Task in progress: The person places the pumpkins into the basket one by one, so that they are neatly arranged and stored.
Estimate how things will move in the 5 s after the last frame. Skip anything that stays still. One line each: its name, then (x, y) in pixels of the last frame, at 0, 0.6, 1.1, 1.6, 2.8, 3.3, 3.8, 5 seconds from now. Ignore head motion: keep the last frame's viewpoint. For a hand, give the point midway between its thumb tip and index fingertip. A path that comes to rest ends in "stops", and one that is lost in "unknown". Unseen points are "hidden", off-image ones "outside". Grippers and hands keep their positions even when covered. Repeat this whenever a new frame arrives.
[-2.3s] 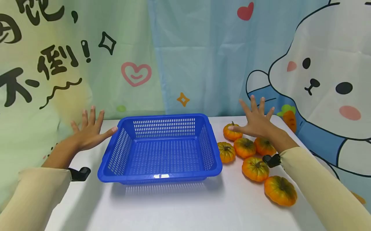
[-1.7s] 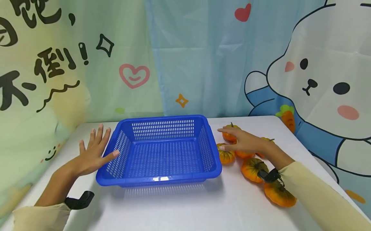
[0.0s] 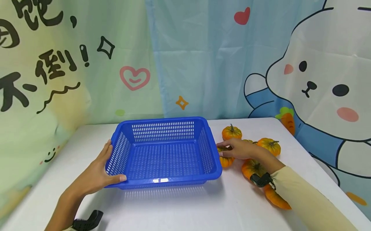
small orange pumpkin: (225, 157) (226, 145) (222, 128) (207, 123) (173, 134) (155, 152) (147, 155) (130, 170)
right hand: (221, 149) (226, 137) (224, 122) (209, 115) (172, 128) (156, 145) (147, 148) (130, 166)

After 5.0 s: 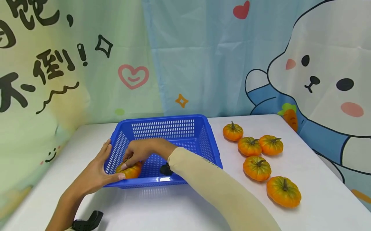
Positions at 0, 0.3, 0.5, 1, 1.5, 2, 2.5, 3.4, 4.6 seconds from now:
right hand: (130, 165) (132, 163) (133, 164) (138, 166) (135, 162) (137, 154) (149, 159) (180, 161) (234, 160)

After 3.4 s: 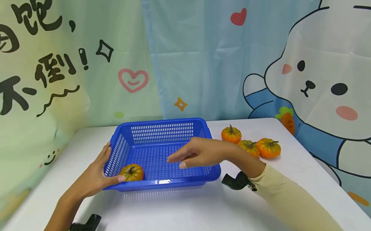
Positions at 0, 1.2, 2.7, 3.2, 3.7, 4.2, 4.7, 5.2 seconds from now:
large orange pumpkin: (281, 193) (281, 193) (281, 193) (281, 193) (281, 194) (278, 194) (272, 194) (265, 181)
right hand: (179, 163) (232, 162) (278, 177) (278, 182) (277, 181) (275, 182) (269, 182) (264, 169)

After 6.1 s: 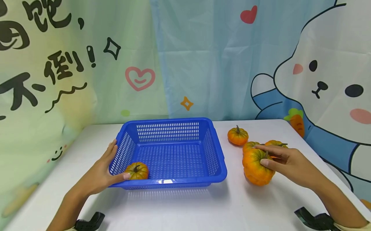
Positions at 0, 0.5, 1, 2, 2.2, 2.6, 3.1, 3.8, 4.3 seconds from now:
large orange pumpkin: (258, 164) (244, 161) (233, 157) (206, 149) (202, 148) (193, 148) (182, 152) (173, 147) (167, 154)
right hand: (260, 153) (247, 149) (235, 146) (208, 139) (204, 139) (195, 139) (183, 144) (174, 139) (168, 148)

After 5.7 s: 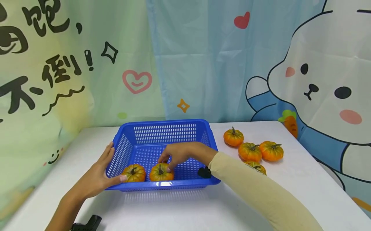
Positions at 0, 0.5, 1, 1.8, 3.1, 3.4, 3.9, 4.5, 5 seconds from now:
right hand: (168, 166) (168, 166) (167, 168) (173, 159) (180, 147) (187, 147) (198, 149) (212, 148) (225, 147)

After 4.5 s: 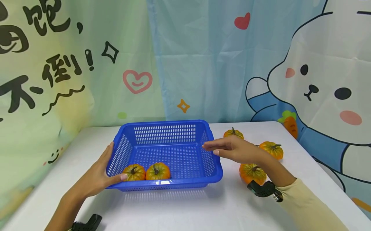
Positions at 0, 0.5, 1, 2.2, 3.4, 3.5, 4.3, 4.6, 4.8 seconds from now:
medium orange pumpkin: (253, 173) (253, 173) (253, 173) (253, 173) (250, 174) (248, 173) (241, 155) (239, 151) (236, 149)
right hand: (212, 148) (225, 147) (240, 152) (266, 163) (250, 163) (249, 162) (246, 145) (243, 141) (240, 140)

